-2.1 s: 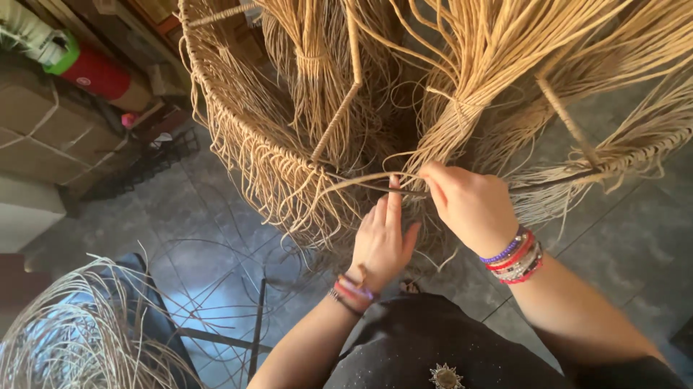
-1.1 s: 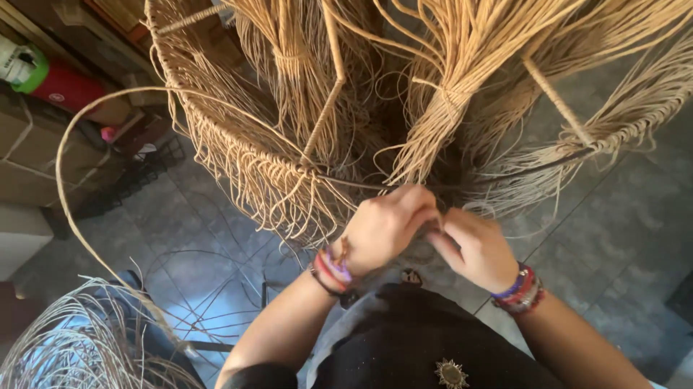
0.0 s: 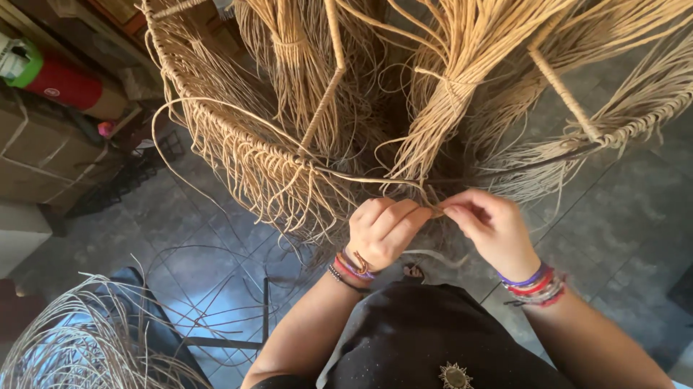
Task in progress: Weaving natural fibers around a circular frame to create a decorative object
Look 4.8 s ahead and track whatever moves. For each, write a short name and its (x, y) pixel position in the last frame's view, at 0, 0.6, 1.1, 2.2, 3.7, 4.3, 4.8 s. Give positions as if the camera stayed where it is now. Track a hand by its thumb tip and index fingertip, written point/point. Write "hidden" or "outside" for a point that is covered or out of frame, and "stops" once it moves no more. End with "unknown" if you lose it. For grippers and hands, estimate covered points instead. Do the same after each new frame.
long tan fiber strand: (431, 209) (423, 206) (420, 213) (410, 211) (402, 213) (407, 210) (399, 212)
left hand: (423, 217)/(428, 214) (411, 233)/(419, 228) (418, 226)/(424, 235) (412, 242)/(400, 257) (418, 230)/(403, 239) (395, 247)/(387, 253) (387, 223)/(385, 193)
right hand: (448, 207)/(443, 206) (433, 217)/(440, 215) (437, 216)/(434, 215) (428, 216)/(427, 214) (417, 217)/(417, 219) (421, 217)/(421, 219) (417, 222)/(414, 232)

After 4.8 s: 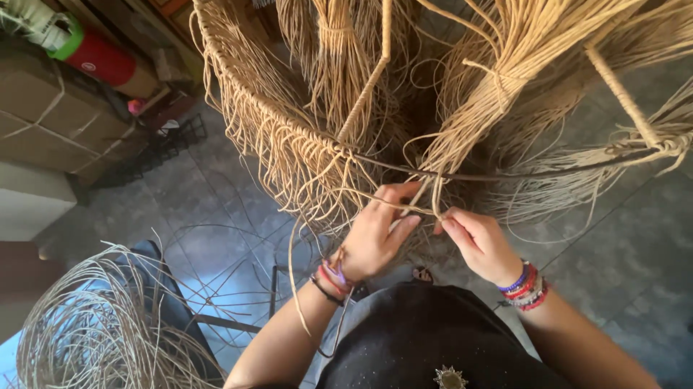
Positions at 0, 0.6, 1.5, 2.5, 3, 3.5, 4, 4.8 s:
long tan fiber strand: (435, 207) (445, 192) (423, 182) (342, 163) (348, 201) hidden hidden hidden
left hand: (417, 219)/(419, 189) (388, 110)/(391, 154) (428, 232)/(431, 257) (354, 189)/(350, 203) (306, 284)/(319, 268) outside outside outside
right hand: (446, 222)/(442, 232) (447, 216)/(461, 246) (418, 231)/(424, 233) (453, 184)/(459, 175) (363, 268)/(343, 250) outside (202, 351)/(179, 359) (117, 371)/(107, 371)

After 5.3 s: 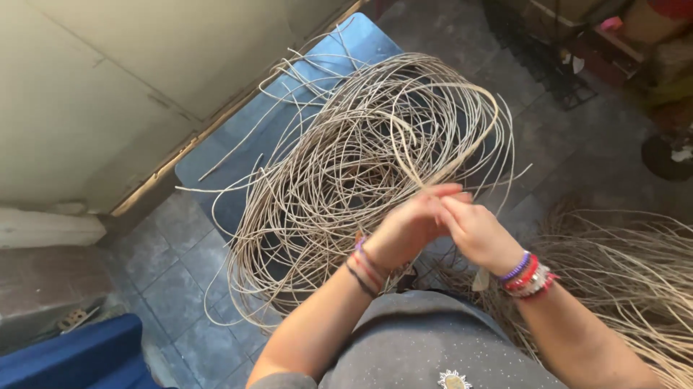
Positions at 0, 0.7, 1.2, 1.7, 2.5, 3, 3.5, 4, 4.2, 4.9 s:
long tan fiber strand: (439, 178) (448, 238) (446, 245) (428, 227) (444, 231) (463, 263) (486, 342) outside outside outside
left hand: (443, 208)/(458, 184) (370, 157)/(383, 165) (359, 161)/(375, 169) (386, 173)/(402, 187) (352, 170)/(377, 168) (457, 242)/(488, 244) (501, 344)/(529, 364) outside outside outside
right hand: (434, 208)/(443, 219) (475, 257)/(473, 270) (469, 266)/(457, 269) (444, 246)/(435, 255) (456, 241)/(446, 258) (471, 276)/(454, 285) (481, 351)/(463, 367) outside outside outside

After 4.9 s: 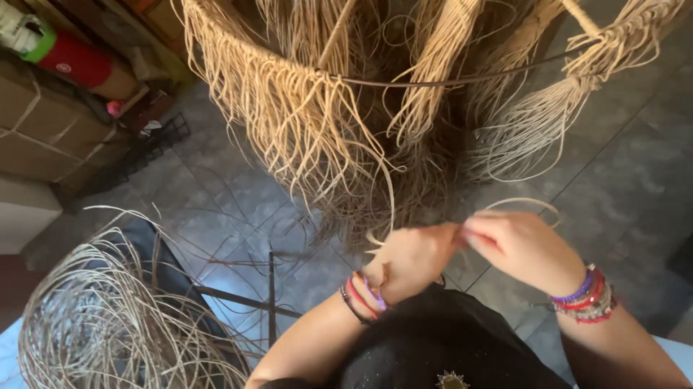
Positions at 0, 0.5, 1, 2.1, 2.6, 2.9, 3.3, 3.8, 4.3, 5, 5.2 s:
long tan fiber strand: (463, 229) (482, 196) (449, 174) (426, 144) (417, 138) (432, 115) (406, 100) (451, 114) (458, 102) (443, 126) (443, 125)
left hand: (466, 245)/(446, 244) (489, 208)/(474, 202) (450, 186)/(443, 177) (361, 140)/(367, 134) (338, 141)/(339, 135) (372, 158)/(369, 150) (433, 131)/(415, 88) (469, 151)/(459, 154) (462, 93)/(452, 89) (422, 151)/(430, 150) (447, 159)/(453, 155)
right hand: (467, 238)/(481, 251) (489, 201)/(485, 204) (455, 175)/(446, 175) (485, 155)/(490, 170) (492, 146)/(490, 152) (495, 99)/(481, 97) (442, 91)/(443, 93) (460, 165)/(447, 142) (469, 121)/(466, 117) (455, 137)/(458, 126) (461, 131)/(454, 126)

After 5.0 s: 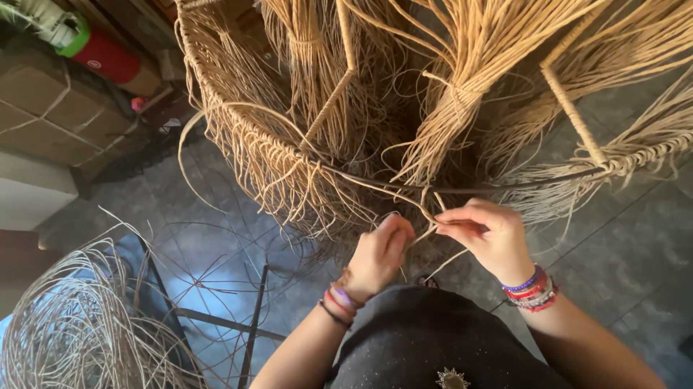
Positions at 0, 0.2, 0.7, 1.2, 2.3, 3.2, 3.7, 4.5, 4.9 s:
long tan fiber strand: (428, 211) (425, 213) (430, 209) (423, 210) (417, 209) (415, 206) (401, 208) (403, 196) (395, 191)
left hand: (404, 230)/(413, 229) (424, 251)/(433, 244) (433, 249)/(439, 261) (414, 260)/(410, 268) (413, 247)/(410, 241) (426, 232)/(417, 228) (372, 213)/(393, 203) (375, 123)/(370, 163) (345, 96)/(350, 138)
right hand: (436, 229)/(440, 218) (443, 223)/(437, 217) (443, 214)/(443, 209) (443, 213)/(441, 212) (430, 214)/(430, 217) (429, 218)/(431, 221) (416, 221)/(413, 242) (413, 211)/(420, 240) (412, 231)/(427, 257)

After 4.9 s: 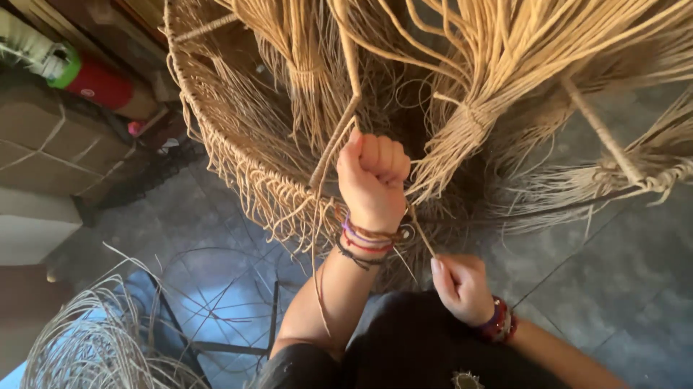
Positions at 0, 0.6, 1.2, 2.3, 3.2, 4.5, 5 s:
long tan fiber strand: (417, 225) (406, 227) (396, 239) (334, 257) hidden hidden hidden
left hand: (358, 133)/(366, 176) (382, 267)/(404, 295) (371, 273)/(387, 298) (286, 347)/(297, 339) outside outside outside
right hand: (435, 260)/(453, 286) (416, 277)/(416, 269) (426, 220)/(449, 218) (352, 356)/(321, 343) outside outside outside

